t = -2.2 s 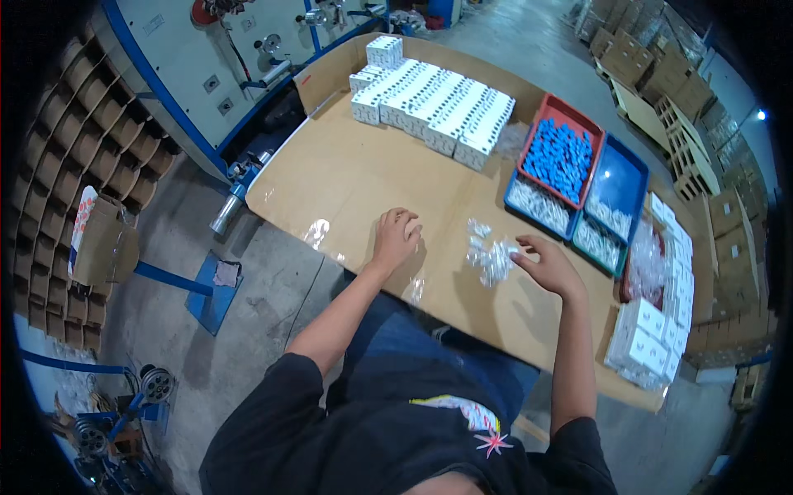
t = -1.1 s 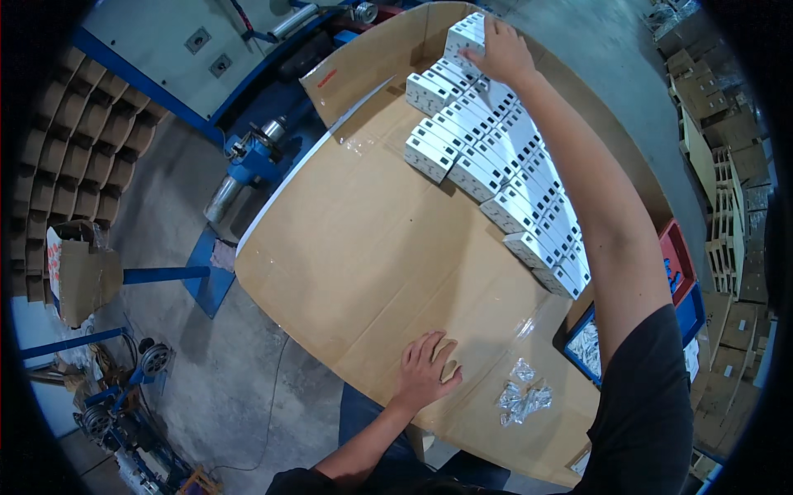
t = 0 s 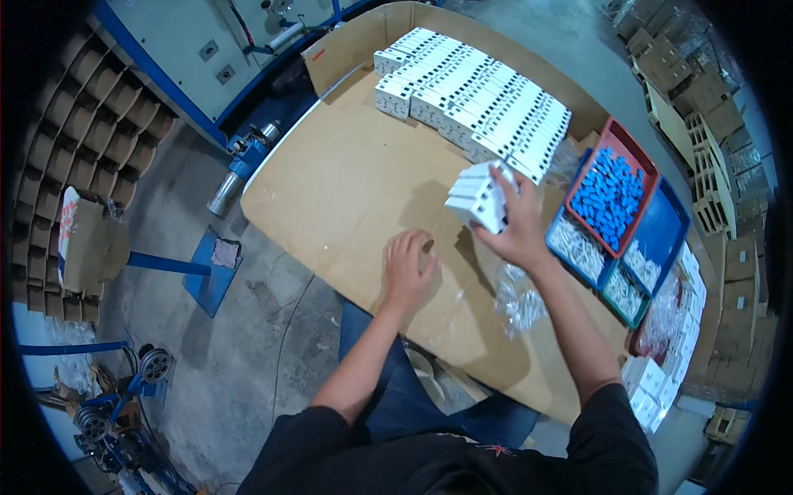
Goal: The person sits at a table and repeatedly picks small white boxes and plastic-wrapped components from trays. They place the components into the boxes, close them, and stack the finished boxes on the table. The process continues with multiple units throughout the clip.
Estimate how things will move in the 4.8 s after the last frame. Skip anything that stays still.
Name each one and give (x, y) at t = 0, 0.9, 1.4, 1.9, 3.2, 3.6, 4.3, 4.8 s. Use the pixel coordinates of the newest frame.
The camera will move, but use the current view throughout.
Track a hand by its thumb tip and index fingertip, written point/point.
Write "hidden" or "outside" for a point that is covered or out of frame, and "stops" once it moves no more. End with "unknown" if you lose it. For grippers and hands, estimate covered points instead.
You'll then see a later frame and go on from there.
white plastic box base: hidden (480, 313) (472, 304) (476, 414) (487, 381) (474, 374) (473, 379) (486, 367)
white square lid with logo: hidden (490, 324) (483, 315) (500, 436) (580, 407) stops
small clear bag of screws: hidden hidden hidden hidden (478, 362) (461, 354) (461, 359) (490, 363)
left hand: (434, 256)/(428, 238) (454, 305)/(451, 270) (430, 280)/(430, 256) (461, 356)/(485, 369) (479, 377)/(495, 347) (464, 359)/(469, 334) (466, 364)/(471, 339) (485, 346)/(490, 335)
right hand: (478, 229)/(493, 168) (458, 299)/(487, 283) (450, 294)/(481, 260) (460, 406)/(471, 370) (488, 363)/(492, 354) (491, 363)/(492, 354) (533, 326)/(531, 320) (494, 367)/(498, 364)

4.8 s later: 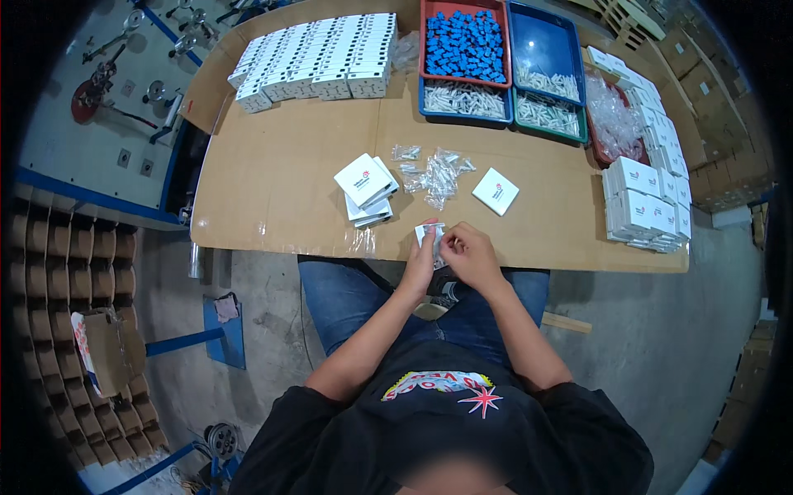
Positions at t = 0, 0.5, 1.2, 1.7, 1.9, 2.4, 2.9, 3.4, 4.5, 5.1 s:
white plastic box base: (430, 244) (431, 216) stops
white plastic box base: (368, 186) (368, 186) (389, 247) (427, 271) (430, 267) (421, 259) (381, 247) (403, 260) (421, 263) (476, 226)
white square lid with logo: (363, 178) (363, 178) (395, 243) (432, 265) (458, 230) (496, 186) stops
small blue plastic part: hidden hidden hidden hidden (445, 253) (437, 239) (445, 236) hidden hidden hidden
small clear bag of screws: (437, 241) (410, 165) hidden hidden hidden hidden hidden hidden hidden hidden
small clear bag of screws: hidden hidden hidden hidden (423, 252) (418, 252) (380, 242) (401, 255) (452, 173) hidden
left hand: (428, 230)/(433, 221) (439, 212)/(431, 207) (361, 238)/(405, 238) (408, 248)/(436, 246) (406, 246)/(442, 242) (430, 266)/(428, 230) (390, 251)/(376, 223) (404, 259)/(401, 233) (402, 244)/(424, 239) (417, 235)/(406, 221)
right hand: (444, 243)/(449, 240) (406, 177)/(413, 156) (400, 270)/(380, 222) (421, 283)/(419, 245) (455, 243)/(452, 218) (436, 243)/(443, 234) (437, 239)/(436, 235) (473, 125)/(476, 104) (445, 205)/(449, 183) (470, 245)/(482, 215)

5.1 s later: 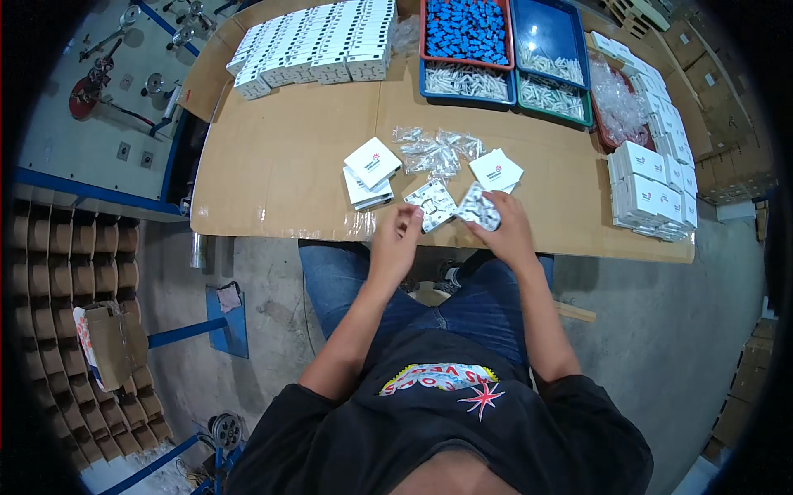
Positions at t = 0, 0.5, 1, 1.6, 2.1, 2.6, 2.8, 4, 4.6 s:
white plastic box base: (478, 208) (489, 199) stops
white plastic box base: (373, 167) (383, 171) (429, 225) (423, 248) (438, 246) (436, 244) (432, 245) (410, 240) (414, 244)
white square lid with logo: (372, 162) (383, 164) (434, 219) (430, 243) (460, 211) (539, 199) stops
small clear bag of screws: hidden hidden hidden hidden (432, 237) (431, 237) (428, 240) (408, 234) (450, 177)
left hand: (418, 217)/(407, 203) (390, 188)/(365, 147) (422, 239)/(400, 199) (404, 226)/(433, 225) (409, 225)/(442, 221) (441, 249)/(442, 212) (440, 251)/(442, 216) (415, 242)/(411, 211) (394, 226)/(416, 217)
right hand: (472, 227)/(484, 197) (474, 204)/(487, 179) (423, 242)/(427, 198) (416, 268)/(417, 224) (454, 230)/(457, 200) (492, 211)/(505, 202) (444, 232)/(450, 227) (451, 147)/(452, 137) (452, 198)/(459, 186)

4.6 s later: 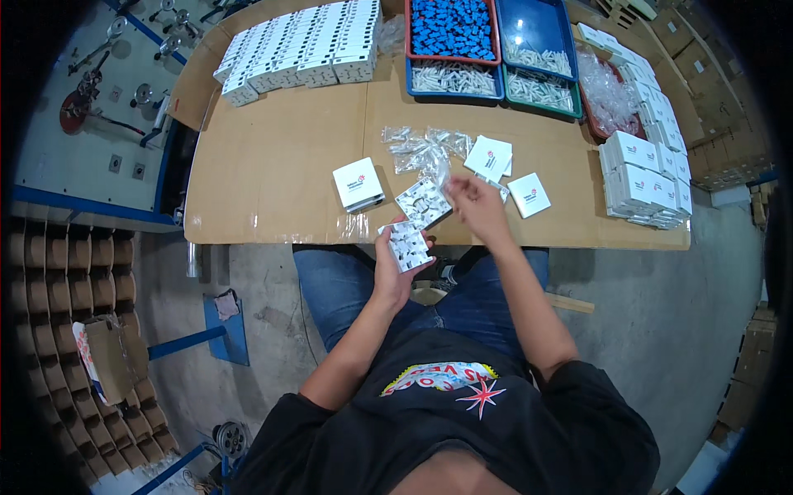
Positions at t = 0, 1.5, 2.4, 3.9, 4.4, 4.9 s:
white plastic box base: (406, 245) (485, 196) stops
white plastic box base: (358, 187) (398, 236) (391, 255) (348, 240) (375, 244) (390, 242)
white square lid with logo: (357, 181) (405, 231) (396, 251) (438, 186) stops
small clear bag of screws: hidden hidden hidden (348, 234) (373, 238) (399, 240)
left hand: (386, 227)/(407, 218) (411, 266)/(392, 212) (370, 230)/(401, 225) (363, 245)/(345, 215) (379, 242)/(371, 218) (382, 233)/(387, 219)
right hand: (443, 196)/(449, 184) (396, 237)/(404, 202) (385, 274)/(383, 229) (406, 230)/(407, 227) (438, 78)/(447, 63) (406, 247)/(409, 244)

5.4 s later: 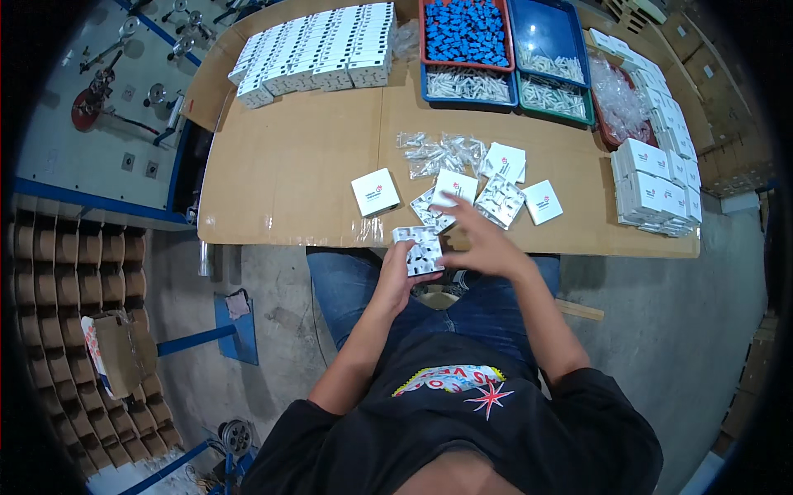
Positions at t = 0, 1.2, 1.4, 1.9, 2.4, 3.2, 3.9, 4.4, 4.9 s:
white plastic box base: (418, 250) (490, 195) stops
white plastic box base: (375, 198) (385, 224) (395, 229) (394, 248) (393, 250) (380, 242) (379, 246) (351, 243) (381, 244)
white square lid with logo: (374, 192) (389, 215) (400, 223) (399, 244) (415, 172) stops
small blue plastic part: hidden hidden hidden hidden (400, 228) (392, 223) (392, 226) (420, 256) hidden
small clear bag of screws: hidden hidden hidden hidden (386, 244) (379, 244) (377, 249) (348, 238) (378, 239)
left hand: (407, 241)/(423, 236) (400, 244)/(376, 201) (372, 239)/(367, 206) (373, 227)/(405, 223) (391, 246)/(395, 220) (393, 248)/(378, 222) (392, 250)/(378, 227) (356, 246)/(338, 221) (372, 239)/(373, 219)
right hand: (445, 252)/(441, 211) (383, 228)/(399, 186) (393, 244)/(395, 200) (392, 263)/(390, 222) (399, 195)/(411, 159) (386, 231)/(385, 223) (387, 237)/(387, 224) (421, 244)/(419, 243) (427, 158)/(424, 154)

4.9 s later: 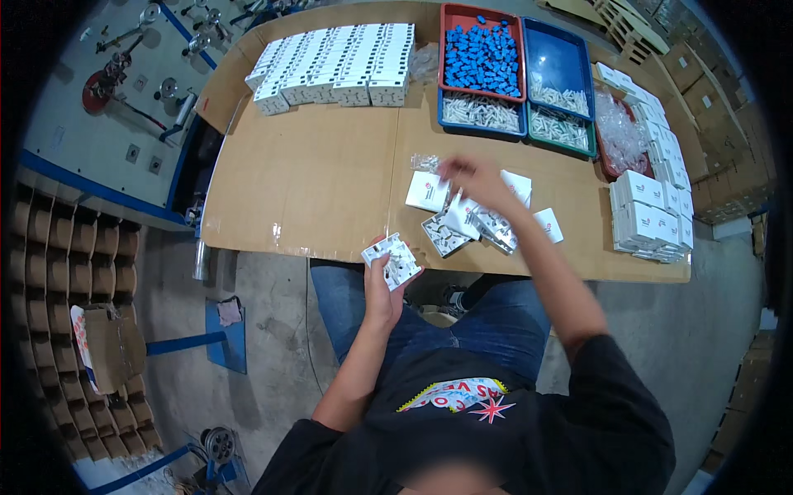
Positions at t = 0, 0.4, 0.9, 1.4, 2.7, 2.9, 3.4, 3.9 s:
white plastic box base: (392, 261) (398, 265) (407, 263) (395, 259) (410, 249) stops
white square lid with logo: (428, 191) (428, 191) (428, 191) (423, 186) (435, 242) (424, 241) (413, 245) (402, 244)
small clear bag of screws: (389, 256) (406, 261) (486, 203) hidden hidden hidden hidden hidden
left hand: (384, 256)/(385, 236) (378, 251)/(396, 240) (385, 252)/(407, 239) (370, 250)/(398, 236) (387, 239)/(405, 212) (388, 240)/(403, 210) (391, 242)/(405, 211) (418, 259)/(403, 213)
right hand: (443, 181)/(440, 177) (416, 264)/(418, 262) (485, 200)/(484, 199) (421, 205)/(419, 179) (437, 244)/(430, 216) (421, 260)/(426, 221) (410, 272)/(414, 230) (424, 263)/(418, 230)

